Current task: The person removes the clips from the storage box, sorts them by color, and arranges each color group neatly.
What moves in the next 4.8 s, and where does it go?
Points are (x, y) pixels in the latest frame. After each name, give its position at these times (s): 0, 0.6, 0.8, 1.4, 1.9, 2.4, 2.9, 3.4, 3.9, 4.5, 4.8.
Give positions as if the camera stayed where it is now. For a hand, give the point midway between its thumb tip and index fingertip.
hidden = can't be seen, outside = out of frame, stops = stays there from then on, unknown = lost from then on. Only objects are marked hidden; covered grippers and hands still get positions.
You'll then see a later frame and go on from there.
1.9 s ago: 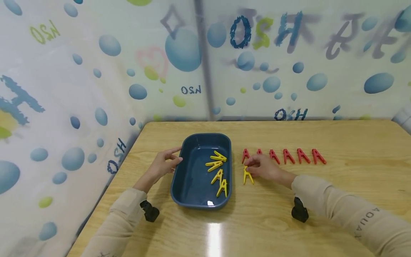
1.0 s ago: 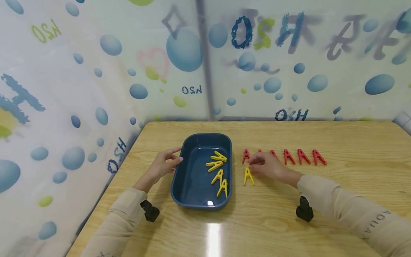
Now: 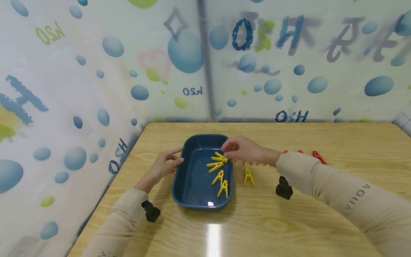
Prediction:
yellow clip: (220, 158) (220, 158) (220, 158) (221, 159) (220, 161) (217, 163) (210, 163) (210, 163) (209, 163) (206, 165) (205, 165)
right hand: (220, 154) (206, 152) (204, 152) (205, 155) (206, 158) (208, 160) (204, 158) (205, 159) (204, 160) (203, 164) (204, 165)

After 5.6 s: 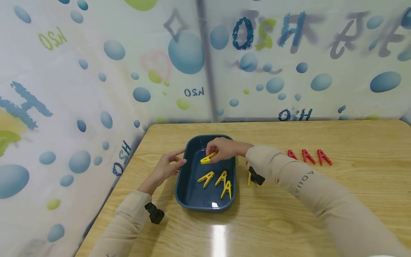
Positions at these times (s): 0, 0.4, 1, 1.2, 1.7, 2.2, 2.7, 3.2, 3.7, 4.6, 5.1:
yellow clip: (208, 158) (227, 144) (260, 150) (263, 159) (268, 172) (268, 174) (268, 175) (269, 177) (268, 177) (268, 174) (268, 174)
right hand: (206, 159) (225, 146) (257, 152) (261, 161) (267, 172) (264, 175) (269, 175) (268, 178) (268, 179) (243, 166) (214, 158)

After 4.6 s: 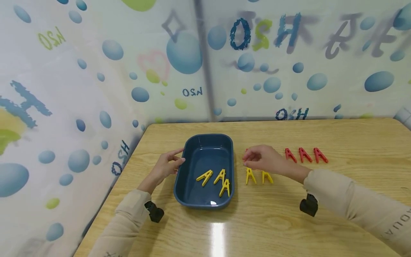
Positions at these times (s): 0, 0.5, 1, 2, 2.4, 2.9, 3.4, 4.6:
yellow clip: (205, 176) (205, 176) (205, 176) (204, 179) (201, 181) (201, 181) (200, 180) (223, 159)
right hand: (241, 164) (213, 157) (197, 164) (199, 178) (196, 182) (198, 183) (196, 181) (218, 161)

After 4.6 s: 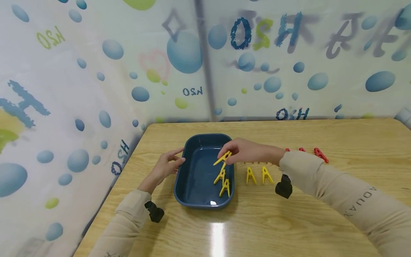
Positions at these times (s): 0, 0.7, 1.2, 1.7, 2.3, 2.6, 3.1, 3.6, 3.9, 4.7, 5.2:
yellow clip: (223, 158) (271, 163) (285, 173) (282, 172) (281, 173) stops
right hand: (219, 161) (267, 163) (279, 170) (276, 170) (274, 170) (275, 170) (276, 171) (279, 173) (279, 172) (251, 156) (220, 157)

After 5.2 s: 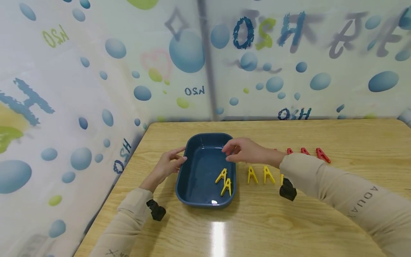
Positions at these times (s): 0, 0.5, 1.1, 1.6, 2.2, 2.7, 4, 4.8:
yellow clip: (222, 176) (222, 176) (222, 176) (217, 179) (205, 179) (205, 178) (203, 181) (201, 179)
right hand: (222, 156) (207, 165) (208, 175) (209, 176) (199, 172) (202, 172) (199, 178) (197, 176)

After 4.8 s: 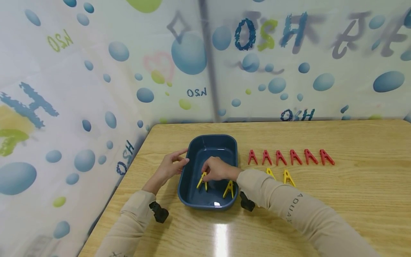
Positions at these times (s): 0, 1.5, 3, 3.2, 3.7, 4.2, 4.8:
yellow clip: (203, 181) (208, 175) (299, 168) (305, 172) (304, 175) (303, 178) (304, 179)
right hand: (199, 177) (201, 166) (294, 158) (299, 161) (297, 166) stops

